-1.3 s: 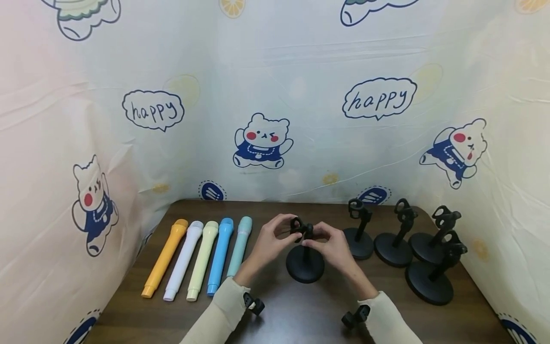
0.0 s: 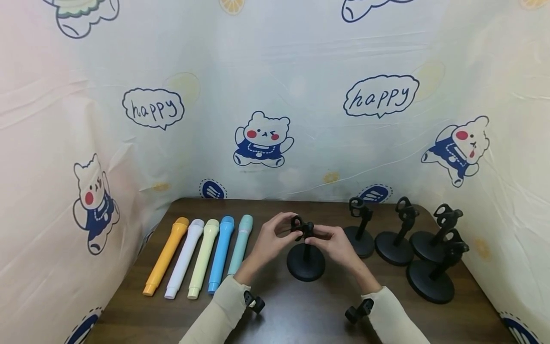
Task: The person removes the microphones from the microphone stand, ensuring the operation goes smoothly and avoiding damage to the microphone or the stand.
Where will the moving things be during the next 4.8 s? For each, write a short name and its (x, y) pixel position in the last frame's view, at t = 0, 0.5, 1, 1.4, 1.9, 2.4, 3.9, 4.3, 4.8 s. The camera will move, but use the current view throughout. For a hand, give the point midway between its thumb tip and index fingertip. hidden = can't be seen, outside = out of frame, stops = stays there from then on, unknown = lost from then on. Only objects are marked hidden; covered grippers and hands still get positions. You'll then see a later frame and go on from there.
black microphone stand: (306, 251) (306, 252) (304, 252) (306, 252) (308, 255) (317, 257) (355, 262) (366, 265) (379, 266)
left hand: (292, 225) (291, 224) (290, 225) (291, 225) (294, 227) (302, 230) (278, 225) (261, 220) (251, 219)
right hand: (297, 234) (297, 233) (296, 232) (296, 234) (299, 237) (308, 240) (354, 243) (367, 245) (383, 245)

